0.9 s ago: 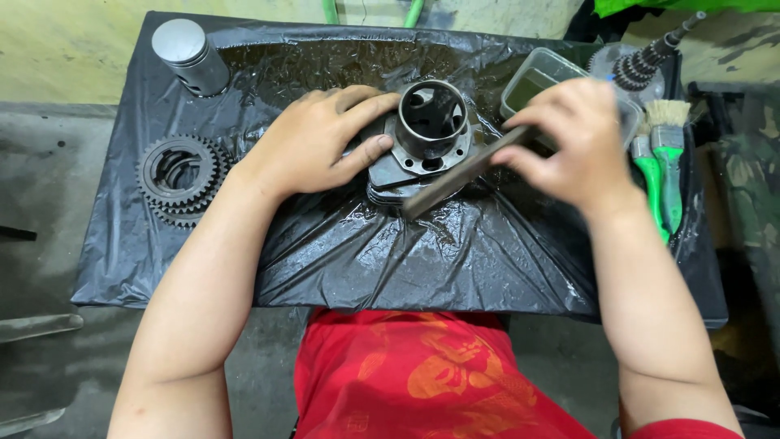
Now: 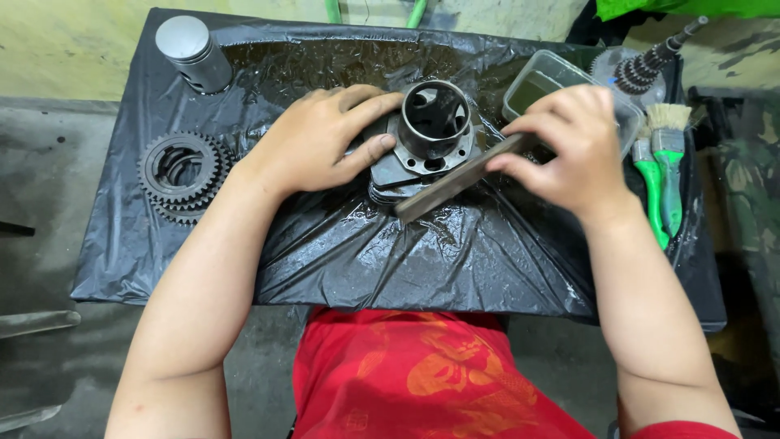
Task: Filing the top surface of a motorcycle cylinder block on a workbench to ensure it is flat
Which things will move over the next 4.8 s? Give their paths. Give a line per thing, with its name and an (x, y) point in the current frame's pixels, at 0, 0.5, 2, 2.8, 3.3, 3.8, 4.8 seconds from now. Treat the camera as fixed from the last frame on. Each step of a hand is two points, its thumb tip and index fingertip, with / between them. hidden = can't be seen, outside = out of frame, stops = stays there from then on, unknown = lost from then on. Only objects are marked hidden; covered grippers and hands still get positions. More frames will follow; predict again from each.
flat metal file: (466, 176) (463, 174) (500, 152) (489, 162) (500, 155) (485, 162) (463, 175)
right hand: (484, 168)/(511, 132) (486, 169)/(524, 129) (518, 143)/(552, 104) (509, 156)/(545, 114) (517, 148)/(554, 108) (506, 154)/(541, 114) (487, 166)/(514, 128)

